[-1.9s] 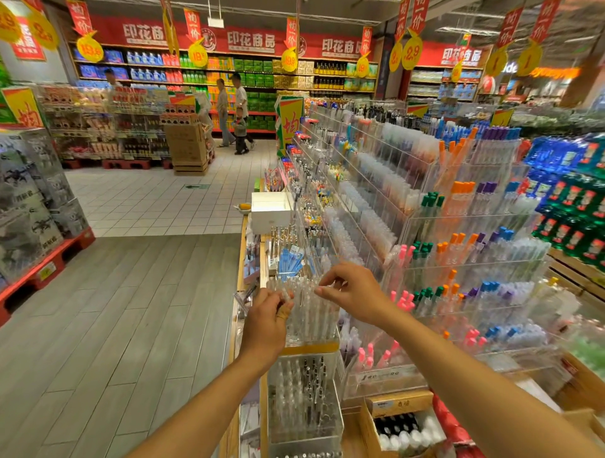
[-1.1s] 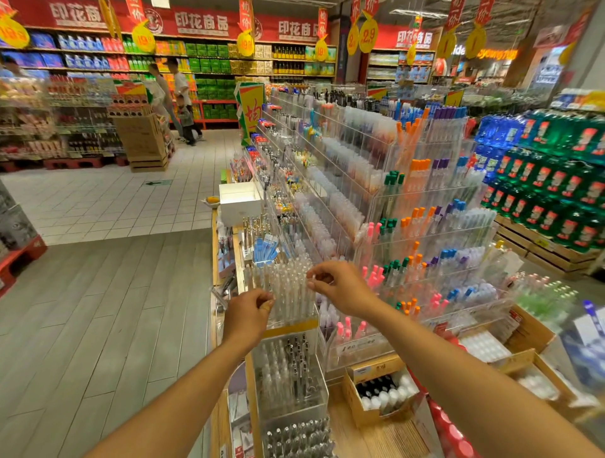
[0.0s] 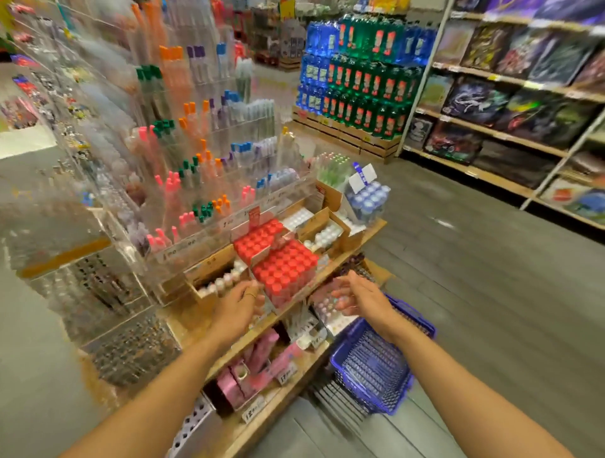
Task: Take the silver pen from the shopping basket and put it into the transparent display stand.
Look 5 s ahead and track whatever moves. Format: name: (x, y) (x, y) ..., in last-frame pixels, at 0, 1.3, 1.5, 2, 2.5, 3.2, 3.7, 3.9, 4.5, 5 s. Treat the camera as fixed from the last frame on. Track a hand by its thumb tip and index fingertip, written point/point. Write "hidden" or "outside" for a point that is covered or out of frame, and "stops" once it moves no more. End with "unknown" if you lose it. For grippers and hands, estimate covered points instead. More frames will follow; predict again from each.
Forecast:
bunch of silver pens: hidden (364, 377) (364, 377) (364, 377) (364, 377) (364, 377) (364, 377) (364, 377) (349, 382) (347, 382)
silver pen: hidden hidden hidden hidden (360, 370) (349, 376) (348, 376) (348, 377) hidden hidden
left hand: (255, 282)/(264, 287) (344, 353)/(350, 357) (339, 359)/(344, 361) (331, 362)/(337, 363) (343, 356)/(346, 358) (339, 360)/(349, 365) (340, 362)/(346, 365) (345, 360)/(346, 365) (345, 362)/(347, 366) (344, 367)/(346, 366)
right hand: (347, 271)/(331, 284) (386, 375)/(385, 374) (380, 374)/(377, 376) (355, 387)/(355, 383) (356, 363)/(355, 360) (362, 375)/(364, 375) (359, 372)/(364, 374) (359, 369)/(362, 368) (359, 366)/(360, 367) (358, 378)/(360, 374)

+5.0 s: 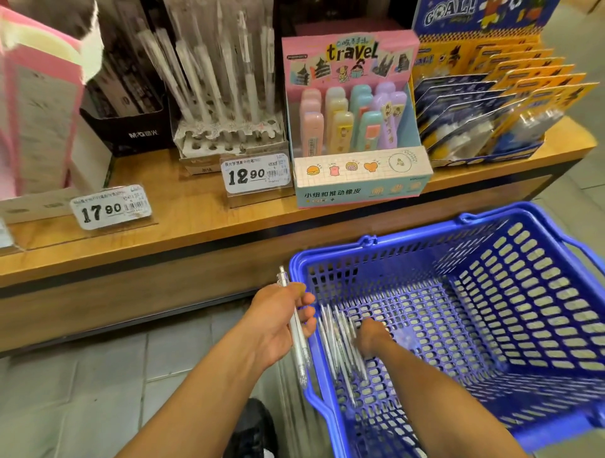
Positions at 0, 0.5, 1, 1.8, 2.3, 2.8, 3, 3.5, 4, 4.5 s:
bunch of silver pens: (294, 327) (293, 325) (297, 323) (295, 321) (300, 331) (287, 317) (284, 319) (284, 314) (294, 317) (282, 317)
silver pen: hidden hidden hidden (355, 338) (297, 315) hidden hidden hidden hidden hidden
silver pen: hidden hidden hidden hidden hidden hidden hidden (355, 323) (299, 316) hidden
left hand: (305, 290)/(309, 291) (310, 272)/(310, 288) (313, 281)/(311, 290) (300, 281)/(307, 287) (292, 239)/(317, 281) (300, 278)/(298, 290) (297, 281)/(294, 293) (293, 281)/(298, 289) (321, 278)/(329, 296) (303, 290)/(297, 295)
right hand: (353, 339)/(364, 336) (344, 303)/(342, 302) (321, 293)/(326, 299) (352, 329)/(358, 336) (290, 309)/(297, 300) (352, 318)/(349, 324) (349, 332)/(356, 330) (352, 320)/(363, 329) (300, 305)/(306, 304) (341, 362)/(352, 343)

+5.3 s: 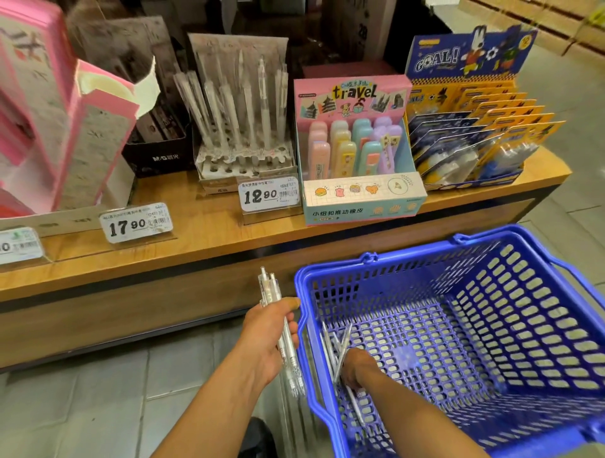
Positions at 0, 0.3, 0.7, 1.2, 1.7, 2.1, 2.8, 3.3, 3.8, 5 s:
bunch of silver pens: (282, 332) (290, 326) (302, 334) (285, 327) (287, 332) (289, 331) (277, 336) (280, 334) (285, 335) (276, 332)
silver pen: hidden (370, 359) (320, 319) hidden hidden hidden hidden hidden hidden hidden
silver pen: hidden hidden hidden (349, 355) (343, 332) (298, 330) hidden hidden hidden hidden
silver pen: hidden hidden hidden hidden hidden hidden hidden (341, 333) (298, 328) hidden
left hand: (301, 303)/(294, 309) (313, 298)/(305, 305) (341, 299)/(334, 312) (306, 303)/(307, 304) (310, 297)/(308, 308) (315, 305)/(313, 312) (296, 311)/(297, 313) (304, 304)/(302, 312) (311, 307)/(315, 313) (298, 302)/(299, 307)
right hand: (350, 378)/(354, 381) (369, 358)/(373, 363) (317, 330)/(327, 326) (355, 351)/(363, 333) (338, 328)/(341, 326) (305, 321)/(312, 327) (343, 379)/(353, 362) (333, 323)/(329, 325) (296, 311)/(303, 316) (339, 342)/(343, 345)

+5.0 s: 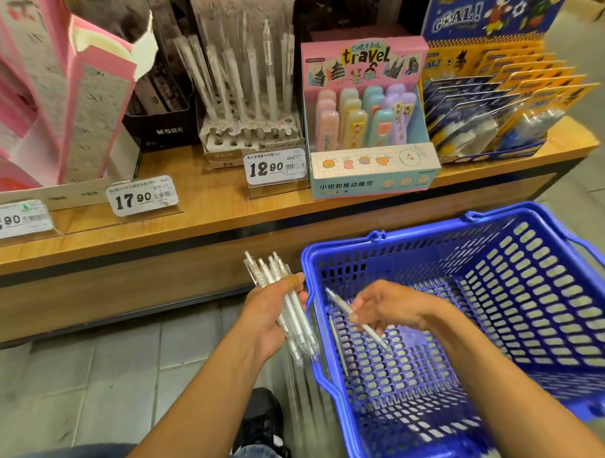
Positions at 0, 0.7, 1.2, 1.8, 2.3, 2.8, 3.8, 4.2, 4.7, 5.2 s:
bunch of silver pens: (284, 308) (278, 310) (277, 314) (178, 340) hidden hidden hidden hidden hidden hidden
silver pen: (337, 345) hidden hidden (456, 347) hidden hidden hidden hidden hidden hidden
left hand: (306, 279)/(306, 284) (300, 282)/(295, 283) (297, 287)/(291, 287) (262, 266)/(221, 277) unknown
right hand: (346, 319)/(351, 323) (336, 324)/(346, 333) (344, 330)/(348, 331) (428, 291)/(433, 296) unknown

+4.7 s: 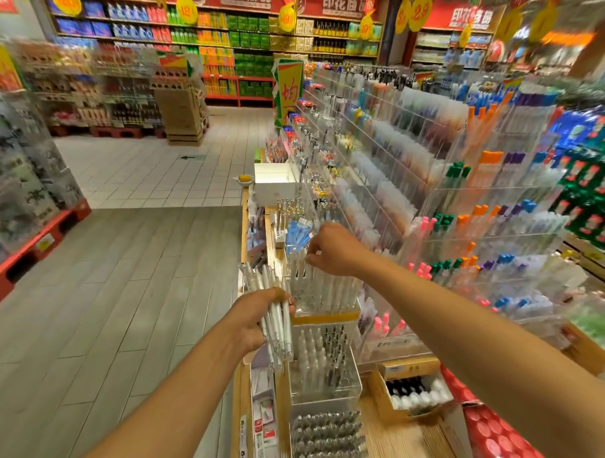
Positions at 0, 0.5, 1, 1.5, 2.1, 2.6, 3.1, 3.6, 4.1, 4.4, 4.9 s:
bunch of silver pens: (270, 314) (269, 298) (258, 315) (257, 317) (258, 309) (254, 312) (245, 326) (256, 318) (268, 314) (276, 315) (267, 327)
silver pen: hidden (285, 294) (308, 242) (301, 264) hidden hidden hidden hidden hidden hidden hidden
silver pen: hidden hidden hidden hidden hidden (280, 276) (297, 264) hidden hidden hidden hidden
silver pen: hidden hidden hidden hidden hidden hidden hidden hidden hidden (297, 297) (316, 261)
left hand: (289, 300)/(293, 301) (291, 275)/(298, 273) (274, 293)/(276, 295) (273, 296)/(274, 299) (279, 286)/(288, 293) (272, 284)/(278, 288) (263, 304)/(266, 309) (275, 299)/(282, 303) (288, 291)/(297, 295) (299, 290)/(307, 295) (280, 312)/(287, 315)
right hand: (306, 252)/(316, 258) (291, 262)/(286, 261) (311, 218)/(314, 217) (302, 241)/(303, 235) (289, 256)/(281, 246) (299, 241)/(294, 235) (299, 238)/(294, 233) (288, 262)/(286, 254) (287, 257)/(283, 249) (295, 260)/(300, 270) (322, 247)/(323, 242)

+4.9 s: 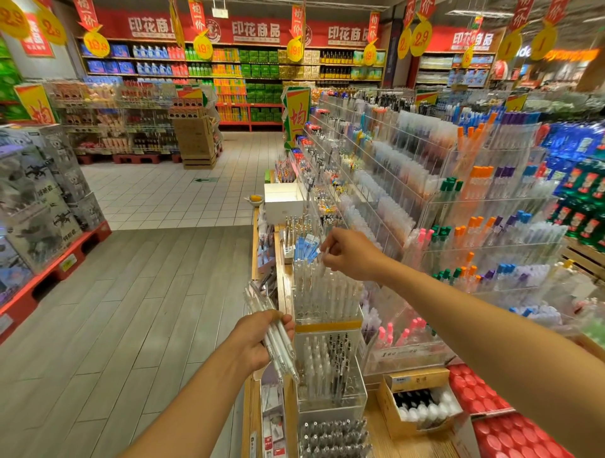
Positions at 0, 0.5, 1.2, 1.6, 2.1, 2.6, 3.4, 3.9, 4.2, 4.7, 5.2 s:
bunch of silver pens: (273, 332) (277, 330) (281, 323) (270, 338) (268, 328) (270, 324) (260, 331) (266, 330) (272, 327) (289, 328) (270, 341)
silver pen: (318, 270) (314, 290) hidden hidden hidden hidden hidden hidden hidden hidden hidden
silver pen: hidden hidden (300, 308) (310, 262) (306, 281) hidden hidden hidden hidden hidden hidden
silver pen: hidden hidden hidden hidden hidden hidden hidden hidden hidden (310, 315) (328, 273)
left hand: (285, 319)/(291, 321) (291, 312)/(299, 317) (300, 299)/(310, 307) (279, 318)/(286, 318) (281, 306)/(289, 312) (289, 298)/(297, 305) (269, 316)/(280, 319) (280, 310)/(288, 314) (289, 300)/(297, 305) (310, 303)/(320, 306) (283, 321)/(291, 320)
right hand: (323, 257)/(324, 253) (313, 272)/(313, 271) (303, 266)/(307, 276) (315, 240)/(319, 242) (309, 262)/(312, 262) (280, 279)/(287, 283) (303, 249)/(305, 253) (294, 272)/(294, 271) (290, 269)/(293, 267) (315, 276)/(314, 283) (333, 256)/(330, 256)

